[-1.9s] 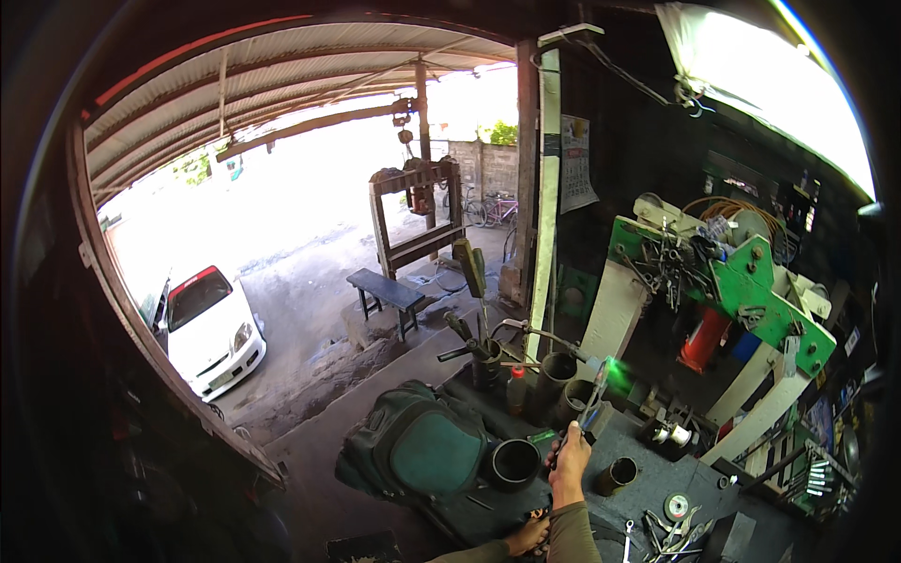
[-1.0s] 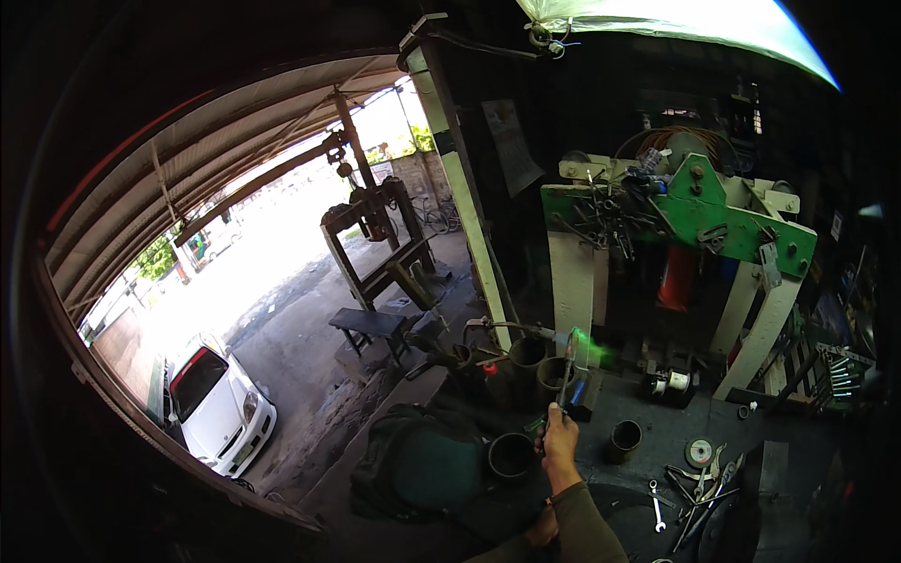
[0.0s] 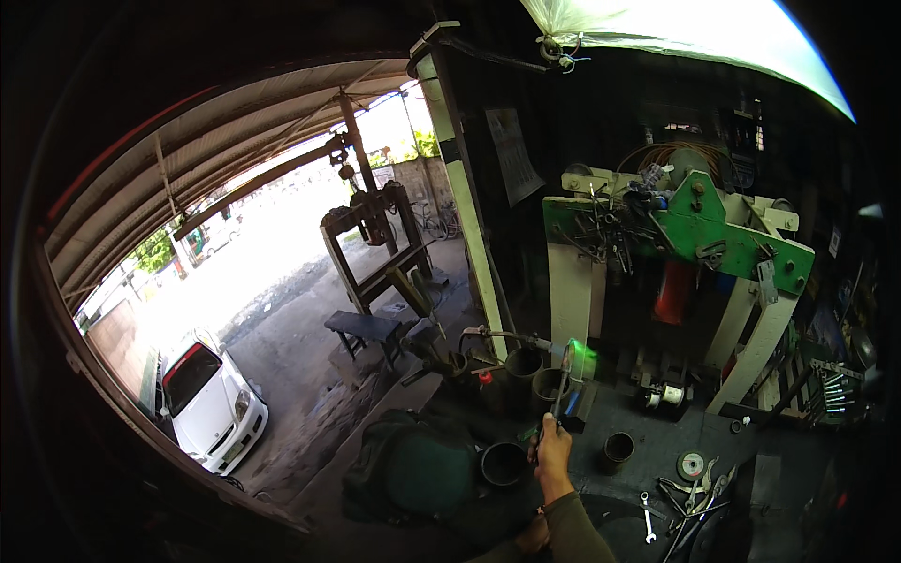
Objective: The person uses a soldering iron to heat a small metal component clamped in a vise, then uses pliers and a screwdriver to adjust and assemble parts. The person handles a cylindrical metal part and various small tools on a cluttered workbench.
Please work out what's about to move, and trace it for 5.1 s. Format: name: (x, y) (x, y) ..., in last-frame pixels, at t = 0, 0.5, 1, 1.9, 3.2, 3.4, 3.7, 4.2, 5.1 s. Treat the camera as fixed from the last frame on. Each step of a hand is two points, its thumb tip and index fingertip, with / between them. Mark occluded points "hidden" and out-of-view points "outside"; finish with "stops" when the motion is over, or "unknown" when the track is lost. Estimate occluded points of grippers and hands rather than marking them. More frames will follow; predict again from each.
left hand: (557, 508)/(564, 516) (558, 503)/(564, 512) (557, 504)/(562, 512) (565, 502)/(568, 512) (577, 501)/(583, 513) stops

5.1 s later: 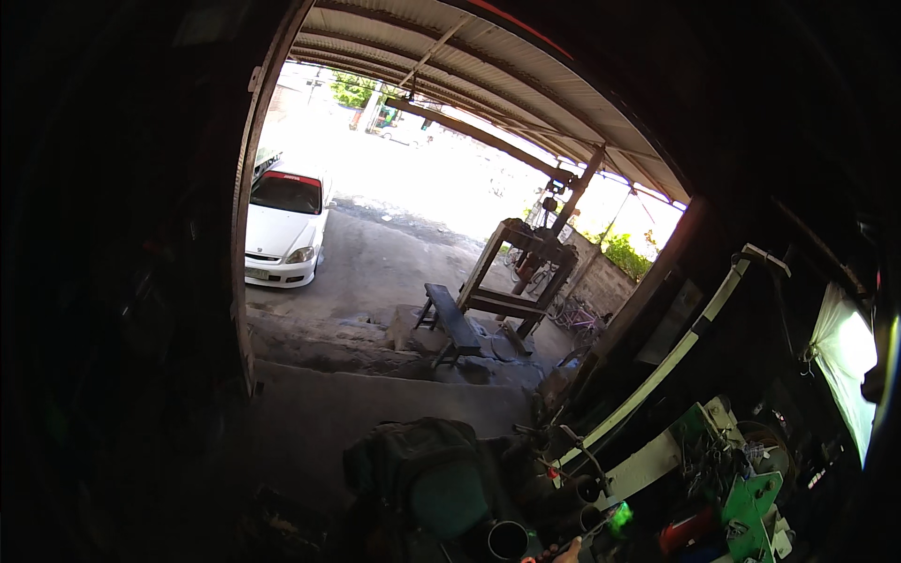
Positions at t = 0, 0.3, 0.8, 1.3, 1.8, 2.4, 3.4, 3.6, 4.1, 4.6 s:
long metal pliers with black handles: (587, 535) (583, 536) (578, 534) (582, 532) (580, 529) (580, 532) (572, 532) (576, 532) (581, 550) outside
right hand: (579, 536)/(562, 544) (578, 537)/(558, 543) (570, 535)/(553, 538) (574, 537)/(556, 538) (574, 534)/(556, 537) (572, 535)/(555, 539) (565, 536)/(551, 540) (570, 532)/(553, 536) (572, 557)/outside outside

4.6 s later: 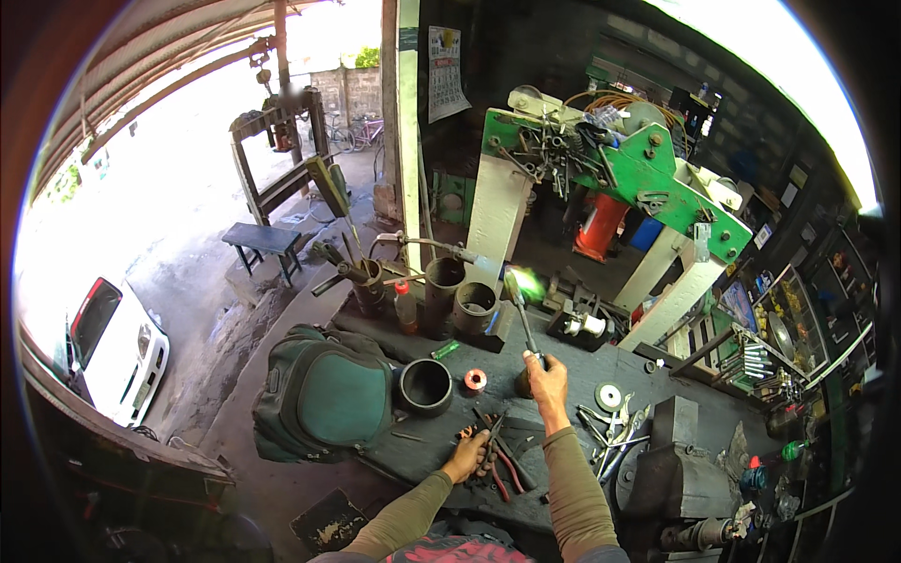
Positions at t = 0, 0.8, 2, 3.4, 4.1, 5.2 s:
long metal pliers with black handles: (529, 338) (558, 376) (509, 318) (485, 313) stops
slim pliers gripping a small pale piece: (493, 434) (493, 435) (494, 432) (426, 454) (404, 450) (402, 445)
left hand: (486, 431)/(494, 449) (486, 432)/(494, 450) (485, 428)/(500, 447) (415, 461)/(433, 472) (395, 455)/(412, 469) (398, 452)/(414, 465)
right hand: (527, 356)/(535, 366) (564, 384)/(581, 375) (504, 326)/(499, 343) (473, 321)/(467, 333) (473, 320)/(463, 332) (484, 319)/(470, 332)

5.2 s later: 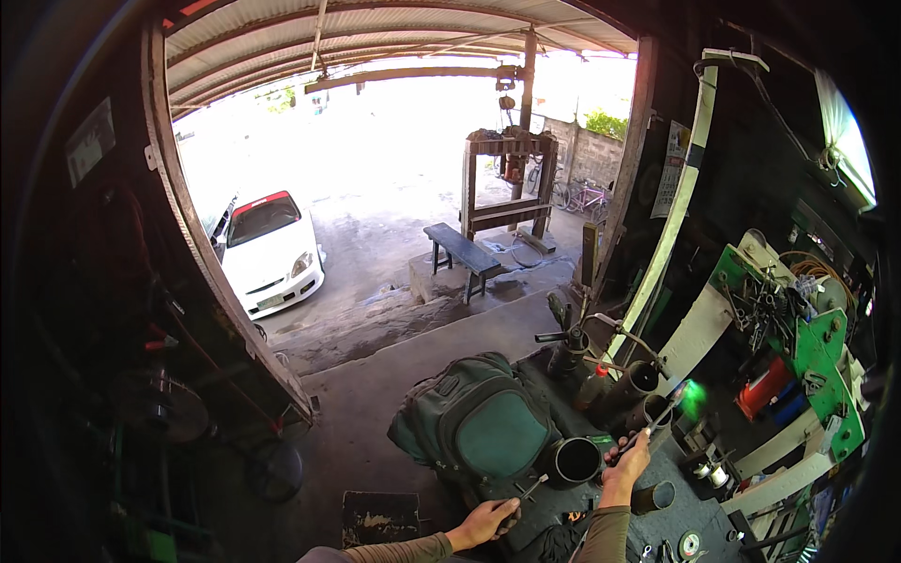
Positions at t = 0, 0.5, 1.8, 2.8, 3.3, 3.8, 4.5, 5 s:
slim pliers gripping a small pale piece: (522, 497) (528, 500) (528, 502) (567, 416) (637, 307) (636, 312) stops
left hand: (515, 501)/(518, 518) (520, 503)/(521, 521) (520, 507)/(519, 523) (567, 446)/(565, 440) (630, 324)/(626, 317) (622, 314)/(618, 311) (616, 320)/(616, 314) (614, 319)/(615, 314)

